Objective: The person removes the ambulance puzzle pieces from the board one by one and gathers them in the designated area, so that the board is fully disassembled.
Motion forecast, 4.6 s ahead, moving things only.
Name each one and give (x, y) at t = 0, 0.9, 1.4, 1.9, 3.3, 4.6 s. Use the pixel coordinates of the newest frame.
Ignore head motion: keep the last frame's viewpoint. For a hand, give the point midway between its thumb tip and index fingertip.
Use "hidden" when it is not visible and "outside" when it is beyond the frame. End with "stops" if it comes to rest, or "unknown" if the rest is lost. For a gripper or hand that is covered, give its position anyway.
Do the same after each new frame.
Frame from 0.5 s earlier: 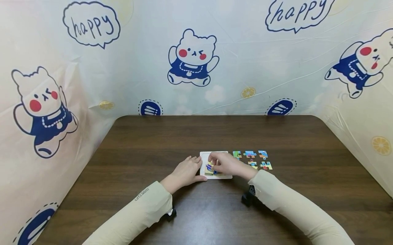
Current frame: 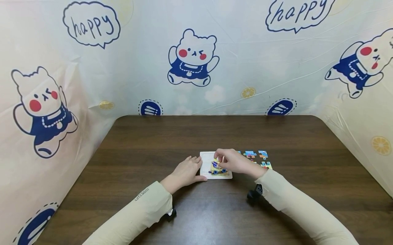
yellow corner puzzle piece with purple-blue streak: (217, 165) (230, 166) (239, 171) (242, 177) (243, 180) (243, 181)
right hand: (211, 163) (227, 163) (236, 169) (239, 173) (238, 175) (217, 171)

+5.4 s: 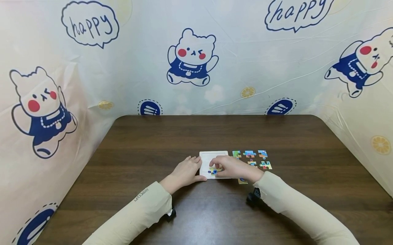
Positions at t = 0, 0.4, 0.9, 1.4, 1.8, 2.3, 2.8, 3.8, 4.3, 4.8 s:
yellow edge puzzle piece with blue wheel and purple tab: (214, 171) (214, 172) (214, 171) (214, 171) (214, 171) (214, 171) (215, 171) (217, 169) (225, 167) (236, 166)
right hand: (208, 172) (210, 173) (212, 173) (212, 172) (212, 172) (212, 172) (212, 171) (215, 166) (223, 163) (234, 162)

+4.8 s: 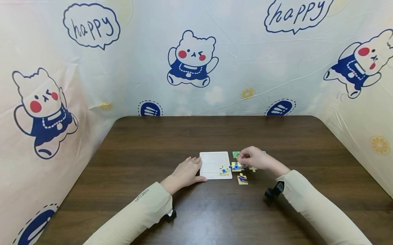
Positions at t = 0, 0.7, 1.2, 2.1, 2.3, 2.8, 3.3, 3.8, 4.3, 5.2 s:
yellow edge puzzle piece with blue wheel and purple tab: (236, 167) (251, 173) (257, 179) stops
right hand: (234, 163) (249, 169) (254, 174) (253, 174) (251, 172) (245, 166) (236, 164) (227, 165) (220, 169) (219, 169)

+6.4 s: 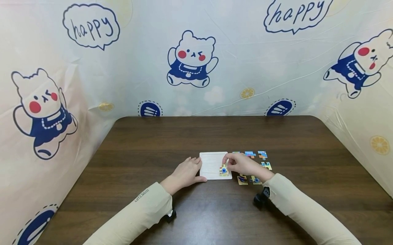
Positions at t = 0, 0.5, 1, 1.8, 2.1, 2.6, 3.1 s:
yellow corner puzzle piece with blue wheel: (224, 171) (224, 171) (225, 169) (235, 167) (240, 166) (252, 167) hidden
right hand: (220, 167) (220, 167) (221, 165) (232, 162) (238, 162) (249, 163) unknown

